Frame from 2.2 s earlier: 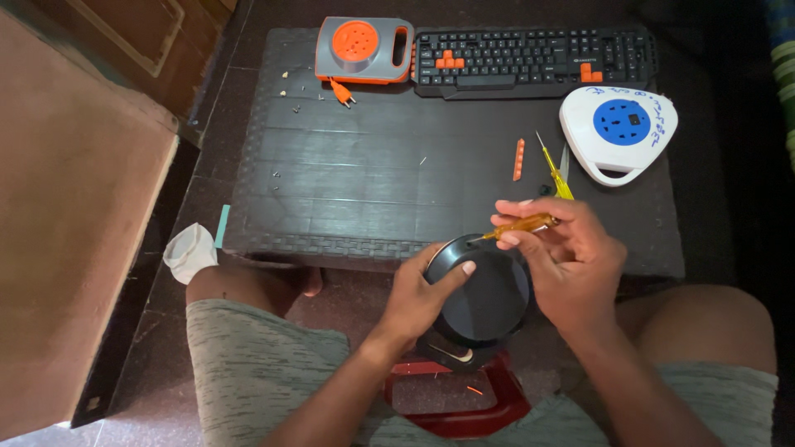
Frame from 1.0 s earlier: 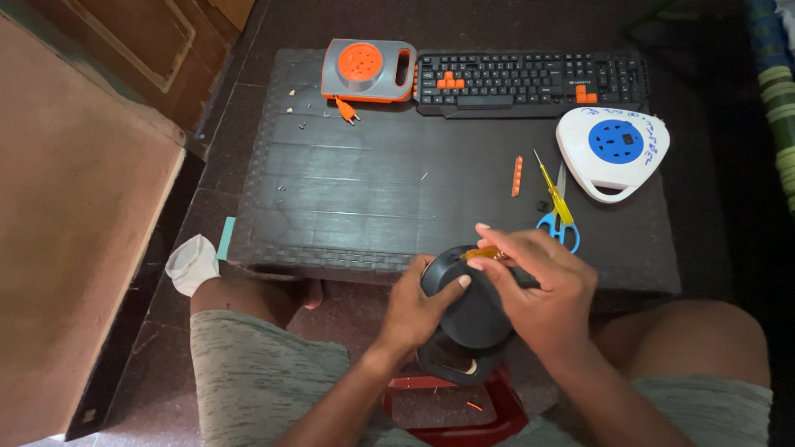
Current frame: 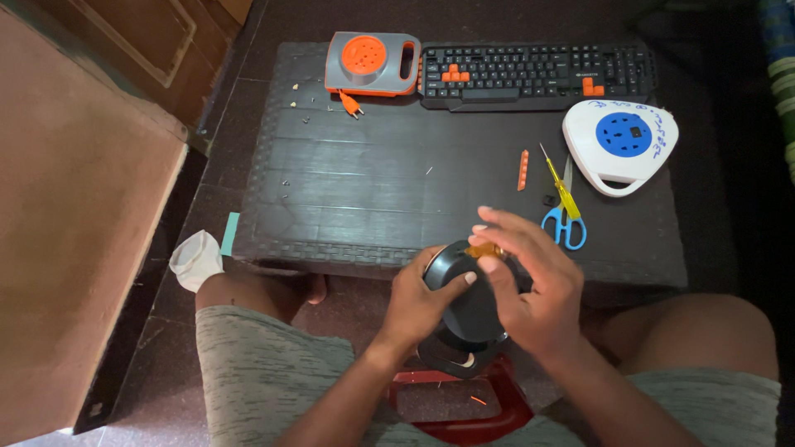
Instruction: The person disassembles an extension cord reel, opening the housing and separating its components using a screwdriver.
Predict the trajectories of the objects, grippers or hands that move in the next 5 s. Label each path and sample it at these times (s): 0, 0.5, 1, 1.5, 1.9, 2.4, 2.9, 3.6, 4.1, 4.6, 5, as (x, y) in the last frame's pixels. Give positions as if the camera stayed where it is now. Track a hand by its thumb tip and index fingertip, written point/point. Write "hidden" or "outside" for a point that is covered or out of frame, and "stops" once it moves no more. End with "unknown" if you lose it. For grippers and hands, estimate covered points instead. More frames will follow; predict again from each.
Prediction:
left hand: (472, 278)/(458, 254) (472, 278)/(457, 252) (462, 271)/(444, 243) (466, 272)/(450, 243) (466, 268)/(449, 241) (465, 268)/(449, 242) (480, 277)/(460, 248) stops
right hand: (487, 253)/(483, 231) (474, 253)/(487, 233) (486, 250)/(485, 232) (485, 257)/(497, 212) (474, 256)/(495, 227) (485, 250)/(487, 224) (469, 259)/(478, 238) (499, 244)/(490, 224) (505, 244)/(506, 222) (501, 253)/(501, 228) (476, 273)/(488, 248)

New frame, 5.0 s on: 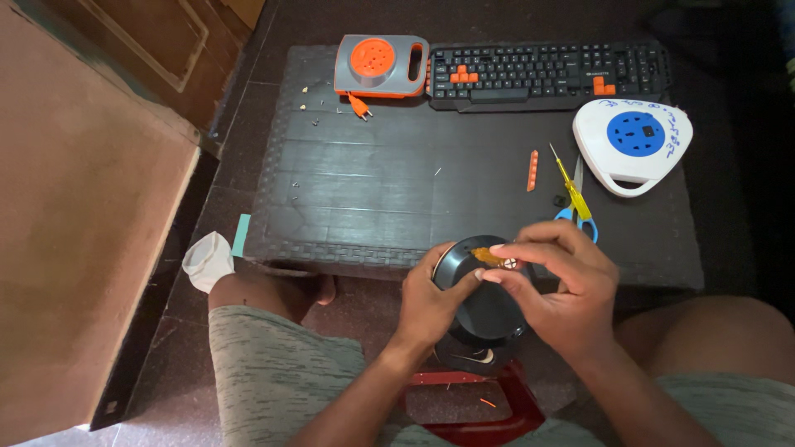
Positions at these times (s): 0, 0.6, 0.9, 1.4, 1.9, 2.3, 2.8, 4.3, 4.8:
right hand: (486, 272)/(499, 246) (494, 261)/(507, 236) (503, 252)/(507, 225) (502, 253)/(512, 231) (502, 255)/(505, 233) (497, 257)/(504, 241) (508, 247)/(518, 230) (509, 253)/(507, 227) (491, 270)/(498, 246)

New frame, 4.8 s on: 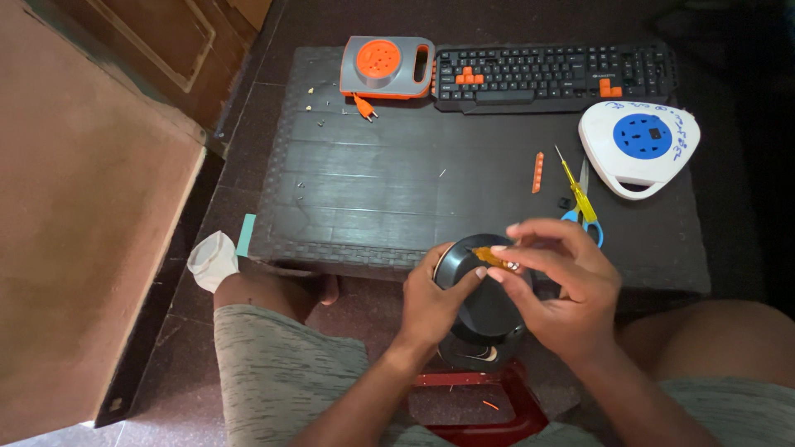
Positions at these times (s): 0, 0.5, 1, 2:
black round extension cord reel: (482, 298) (481, 296) (480, 295) (418, 246)
left hand: (482, 269)/(466, 245) (482, 269)/(466, 243) (481, 269)/(465, 244) (400, 222)/(390, 216)
right hand: (494, 272)/(501, 248) (502, 264)/(505, 236) (513, 257)/(510, 229) (436, 319)/(451, 236)

